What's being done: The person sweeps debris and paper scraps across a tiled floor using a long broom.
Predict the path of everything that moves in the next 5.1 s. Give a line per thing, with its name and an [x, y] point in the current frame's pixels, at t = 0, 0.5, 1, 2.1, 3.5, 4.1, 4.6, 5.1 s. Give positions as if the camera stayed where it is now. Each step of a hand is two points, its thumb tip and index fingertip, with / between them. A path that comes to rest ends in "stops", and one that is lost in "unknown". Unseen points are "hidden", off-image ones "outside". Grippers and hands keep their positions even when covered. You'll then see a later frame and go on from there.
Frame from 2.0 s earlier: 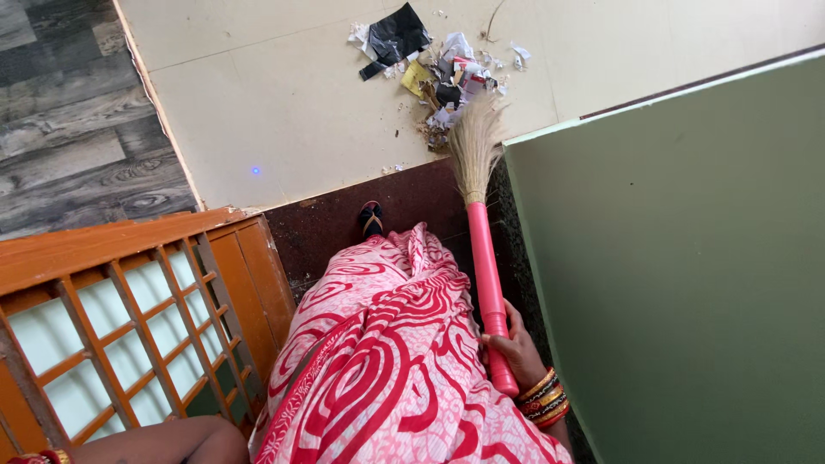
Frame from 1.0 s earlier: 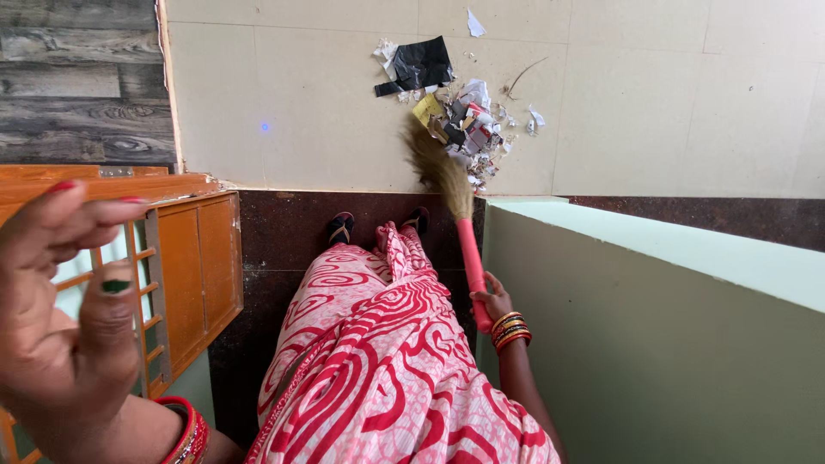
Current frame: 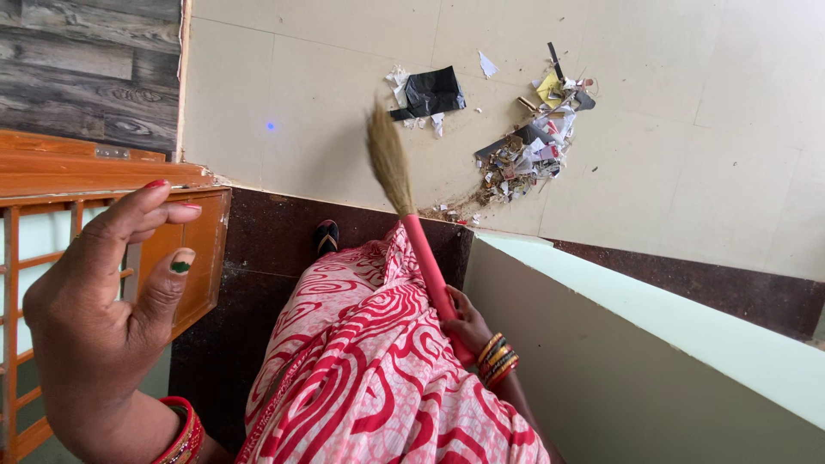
grass broom with pink handle: [416, 236] [454, 199] [465, 220] [494, 185] outside outside outside outside
pile of paper scraps and debris: [531, 148] [531, 148] [531, 148] [575, 119] [527, 156] stops
black plastic sheet: [433, 93] [441, 86] [564, 69] stops
left hand: [202, 248]/[158, 184] [227, 266]/[196, 204] [213, 256]/[184, 195] [305, 221]/[287, 165] outside outside outside outside
right hand: [443, 322]/[449, 286] [460, 257]/[469, 245] [466, 296]/[477, 276] [474, 243]/[487, 231] [510, 58]/[519, 55] outside/[601, 10] outside outside

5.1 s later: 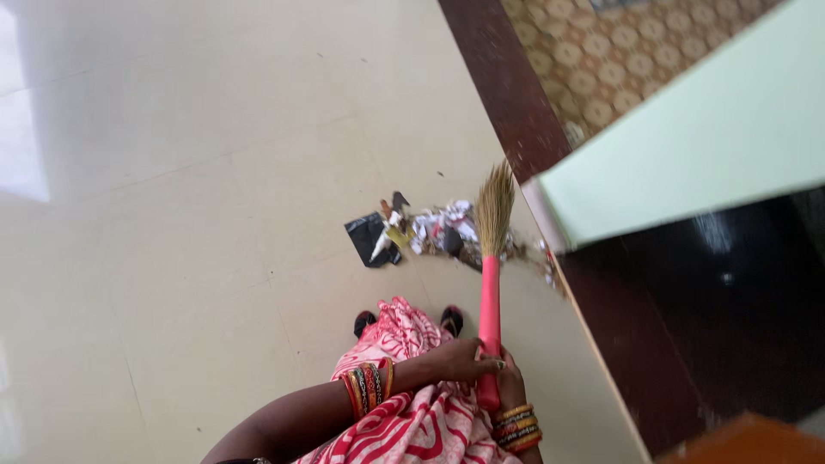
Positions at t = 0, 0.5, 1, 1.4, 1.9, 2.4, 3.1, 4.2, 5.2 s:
grass broom with pink handle: [490, 284] [568, 360] [616, 400] [583, 320] [556, 293] [585, 288] [574, 317] [432, 237] [458, 315]
pile of paper scraps and debris: [445, 232] [445, 232] [445, 232] [445, 232] [521, 221] [514, 216] [514, 216] [395, 172] [347, 164]
left hand: [497, 368]/[481, 349] [532, 421]/[532, 409] [581, 405]/[577, 408] [573, 360]/[572, 358] [562, 366]/[559, 366] [562, 402]/[562, 408] [511, 374]/[514, 378] [453, 337]/[440, 334] [415, 331]/[409, 332]
right hand: [490, 354]/[487, 344] [528, 398]/[528, 395] [571, 394]/[565, 400] [544, 345]/[549, 349] [538, 343]/[549, 327] [579, 375]/[595, 343] [564, 380]/[579, 360] [440, 305]/[453, 277] [449, 367]/[468, 350]

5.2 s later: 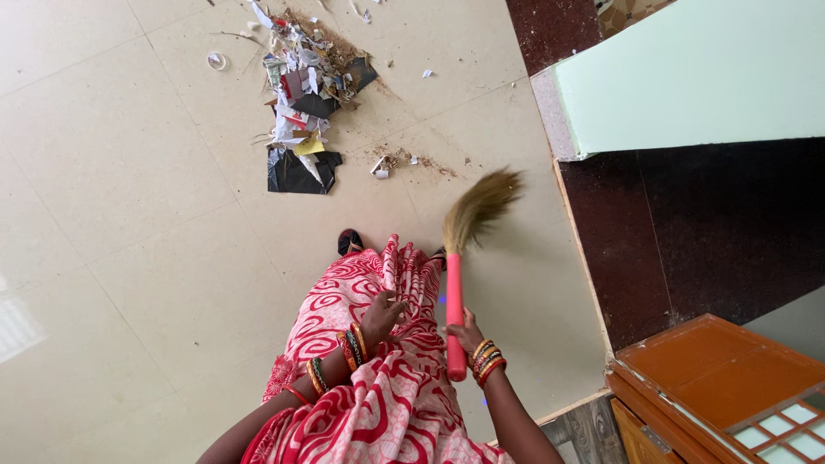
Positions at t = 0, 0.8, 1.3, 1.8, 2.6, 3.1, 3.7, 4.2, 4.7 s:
grass broom with pink handle: [454, 268] [382, 210] [493, 226] [409, 110] [476, 79] [495, 66] outside outside outside
pile of paper scraps and debris: [307, 84] [263, 90] [288, 64] [308, 24] [303, 70] stops
left hand: [405, 302]/[399, 296] [375, 280]/[365, 274] [375, 261]/[367, 258] [429, 198]/[418, 203] [453, 171]/[438, 178] [477, 135]/[465, 142] [496, 63]/[480, 79] [480, 20]/[474, 41] outside/[465, 24]
right hand: [442, 328]/[463, 304] [412, 321]/[428, 268] [478, 267]/[482, 263] [439, 184]/[445, 162] [484, 144]/[492, 128] [506, 139]/[509, 126] [506, 73]/[504, 60] [519, 20]/[521, 34] outside

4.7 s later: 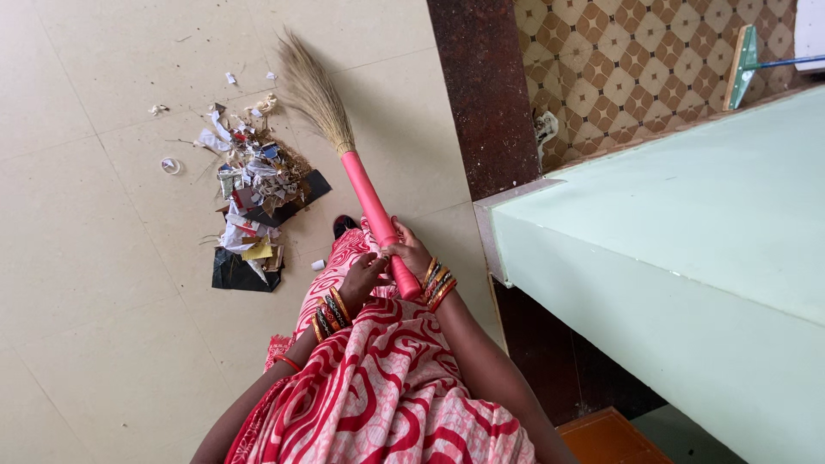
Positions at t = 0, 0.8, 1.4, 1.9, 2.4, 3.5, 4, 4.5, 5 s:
grass broom with pink handle: [355, 168] [432, 136] [488, 45] [385, 28] outside outside outside outside outside
left hand: [383, 260]/[384, 262] [380, 206]/[379, 206] [409, 149]/[414, 155] [407, 137]/[410, 142] [389, 83]/[389, 94] outside outside outside outside
right hand: [387, 247]/[395, 223] [427, 200]/[441, 185] [475, 128]/[487, 113] [420, 100]/[424, 78] [480, 44]/[488, 34] outside outside outside outside

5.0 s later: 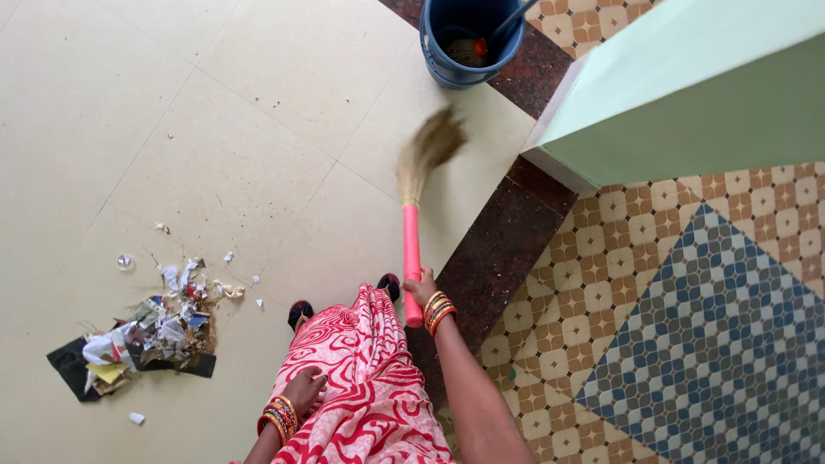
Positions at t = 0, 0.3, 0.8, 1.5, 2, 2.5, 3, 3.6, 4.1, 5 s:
grass broom with pink handle: [411, 217] [374, 206] [279, 293] outside [163, 405] [138, 316] [175, 427] [201, 266] [203, 366] [158, 361]
pile of paper scraps and debris: [165, 329] [165, 329] [165, 329] [165, 329] [39, 411] outside outside outside [137, 181] [137, 181]
left hand: [326, 374]/[322, 371] [322, 371]/[323, 371] [303, 354]/[316, 351] outside [217, 405]/[223, 398] [210, 340]/[206, 329] [238, 402]/[246, 395] [274, 286]/[278, 283] [281, 345]/[290, 348] [245, 346]/[248, 348]
right hand: [405, 285]/[422, 267] [387, 302]/[401, 272] [326, 364]/[333, 329] outside [224, 427]/[222, 401] [211, 366]/[209, 333] [241, 426]/[229, 404] [262, 323]/[255, 293] [266, 383]/[258, 355] [245, 380]/[230, 353]

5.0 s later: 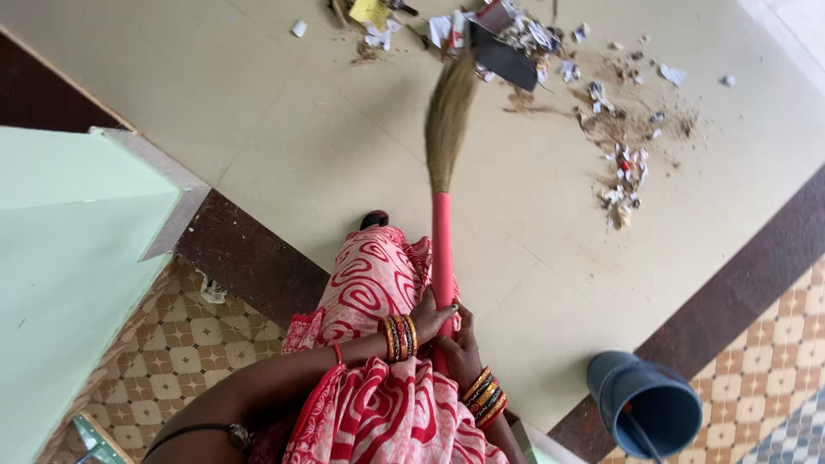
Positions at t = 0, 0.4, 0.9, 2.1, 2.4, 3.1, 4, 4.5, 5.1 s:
grass broom with pink handle: [442, 213] [317, 168] [409, 97] [402, 52] [265, 33] [422, 13] outside outside outside
pile of paper scraps and debris: [548, 75] [548, 75] [522, 6] [644, 70] [644, 70] [644, 70] [644, 70] [644, 70] outside
black plastic sheet: outside outside outside outside outside outside [683, 75] stops
yellow paper scrap: [370, 10] [370, 10] outside outside outside outside outside outside outside
left hand: [453, 305]/[440, 287] [360, 220]/[361, 229] [416, 166]/[403, 167] [393, 154]/[383, 128] [316, 114]/[307, 112] [407, 77]/[399, 77] [332, 48]/[334, 43] outside/[429, 4] outside
right hand: [440, 335]/[455, 302] [353, 242]/[357, 219] [400, 168]/[414, 158] [369, 176]/[392, 148] [302, 125]/[309, 102] [382, 76]/[402, 74] [313, 50]/[343, 27] [415, 4]/[433, 8] outside

